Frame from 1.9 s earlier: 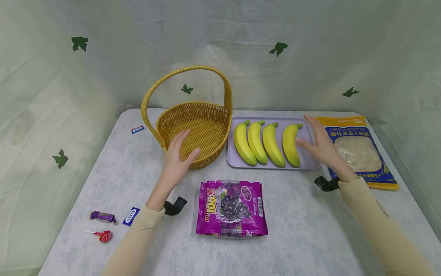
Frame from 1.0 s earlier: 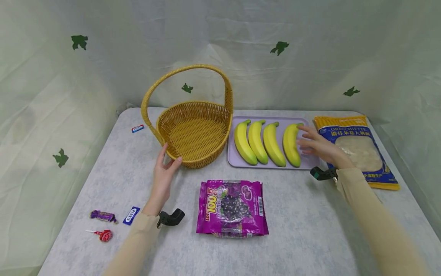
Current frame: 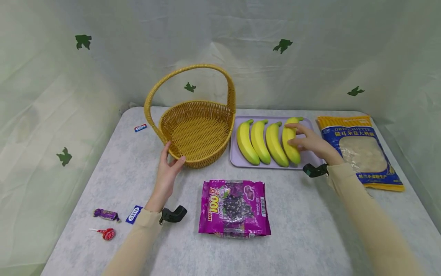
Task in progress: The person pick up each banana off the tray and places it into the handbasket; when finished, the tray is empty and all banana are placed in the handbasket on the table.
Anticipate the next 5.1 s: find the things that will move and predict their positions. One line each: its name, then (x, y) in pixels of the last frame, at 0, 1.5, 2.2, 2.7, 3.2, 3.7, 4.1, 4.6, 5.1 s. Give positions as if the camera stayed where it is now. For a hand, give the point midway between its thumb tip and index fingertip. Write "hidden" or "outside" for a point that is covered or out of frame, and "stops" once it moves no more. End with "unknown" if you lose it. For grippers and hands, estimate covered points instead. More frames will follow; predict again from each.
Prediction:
yellow banana: (288, 141) (195, 137) (181, 146) stops
right hand: (280, 133) (185, 132) (171, 143) (176, 144) (189, 128) (233, 120) (264, 125) (273, 132) (264, 138)

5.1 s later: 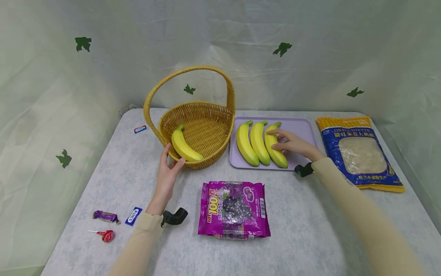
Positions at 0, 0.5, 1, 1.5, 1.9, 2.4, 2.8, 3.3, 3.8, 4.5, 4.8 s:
yellow banana: (272, 146) (272, 142) (252, 141) (220, 141) (201, 136) (192, 134) (191, 140) stops
right hand: (263, 139) (263, 135) (243, 134) (210, 135) (191, 131) (182, 132) (182, 138) (184, 140) (195, 128) (248, 122) (259, 125)

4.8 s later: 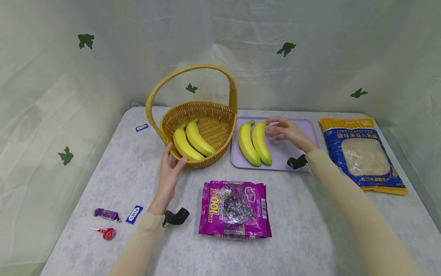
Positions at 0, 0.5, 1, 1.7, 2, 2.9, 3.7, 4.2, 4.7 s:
yellow banana: (260, 143) (260, 143) (260, 143) (259, 139) (246, 137) (210, 129) (206, 134) (204, 133) (202, 129)
right hand: (262, 125) (263, 134) (253, 135) (249, 132) (237, 130) (202, 124) (196, 129) stops

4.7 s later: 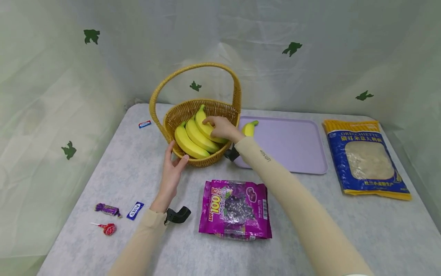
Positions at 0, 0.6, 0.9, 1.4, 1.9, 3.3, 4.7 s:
yellow banana: (249, 131) (249, 131) (249, 131) (249, 131) (250, 145) (244, 136) (214, 117)
right hand: (202, 129) (220, 118) (240, 119) (252, 129) (248, 136) (233, 129) (204, 113)

